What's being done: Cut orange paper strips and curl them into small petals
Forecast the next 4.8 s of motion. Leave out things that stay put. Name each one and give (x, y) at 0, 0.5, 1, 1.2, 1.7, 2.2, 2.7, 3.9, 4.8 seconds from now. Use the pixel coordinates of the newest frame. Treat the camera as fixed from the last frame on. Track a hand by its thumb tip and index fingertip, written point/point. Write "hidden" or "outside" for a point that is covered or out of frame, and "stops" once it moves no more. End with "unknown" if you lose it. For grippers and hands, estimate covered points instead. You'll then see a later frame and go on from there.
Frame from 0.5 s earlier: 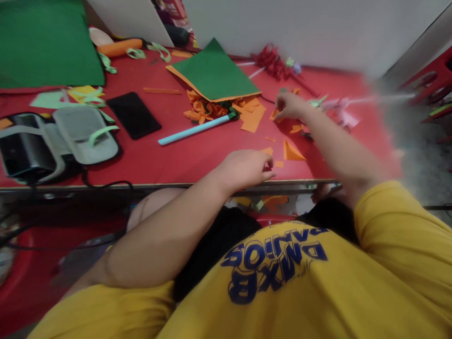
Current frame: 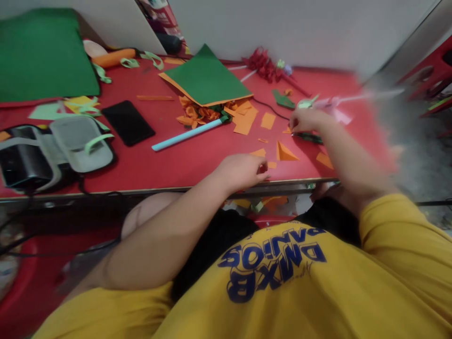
small folded orange paper piece: (288, 131) (290, 131) (283, 123) (279, 145) (281, 148) (281, 149) (281, 150) (277, 145) (282, 149)
left hand: (268, 175)/(262, 170) (267, 174)/(263, 169) (270, 147)/(266, 149) (277, 142)/(274, 141) (283, 145)/(276, 153) (285, 146)/(277, 152) (285, 153)/(285, 149) (284, 148)/(279, 146) (290, 151)/(279, 149)
right hand: (295, 132)/(291, 131) (295, 135)/(290, 131) (280, 132)/(285, 125) (273, 154)/(283, 150) (276, 150)/(285, 151) (275, 150)/(286, 152) (280, 151)/(291, 149) (276, 155)/(281, 153) (282, 150)/(283, 149)

